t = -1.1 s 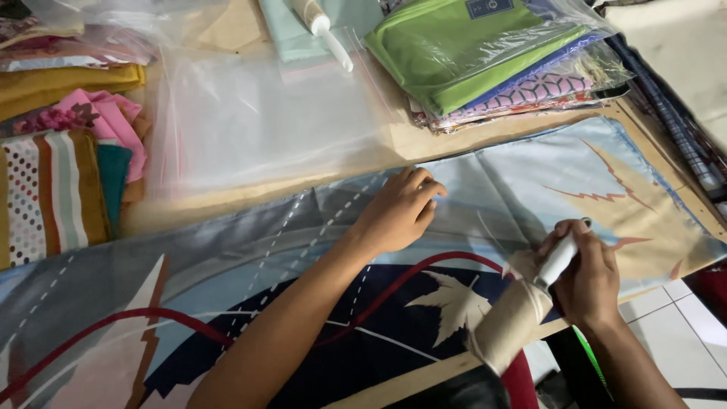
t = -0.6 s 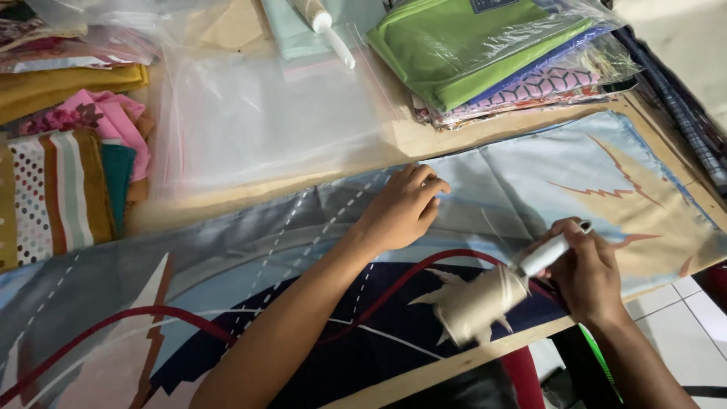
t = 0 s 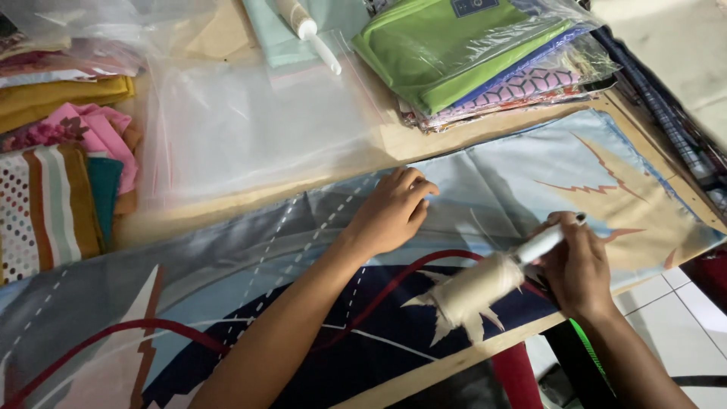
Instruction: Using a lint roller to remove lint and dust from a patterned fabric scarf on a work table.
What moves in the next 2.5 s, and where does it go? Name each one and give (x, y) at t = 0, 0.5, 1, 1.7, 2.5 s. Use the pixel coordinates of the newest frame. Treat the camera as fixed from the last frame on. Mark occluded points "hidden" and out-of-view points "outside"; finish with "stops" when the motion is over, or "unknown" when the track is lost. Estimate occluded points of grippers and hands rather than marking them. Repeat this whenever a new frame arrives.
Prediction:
lint roller with white handle: (500, 276) (523, 308) (493, 265) (513, 296) (522, 290)

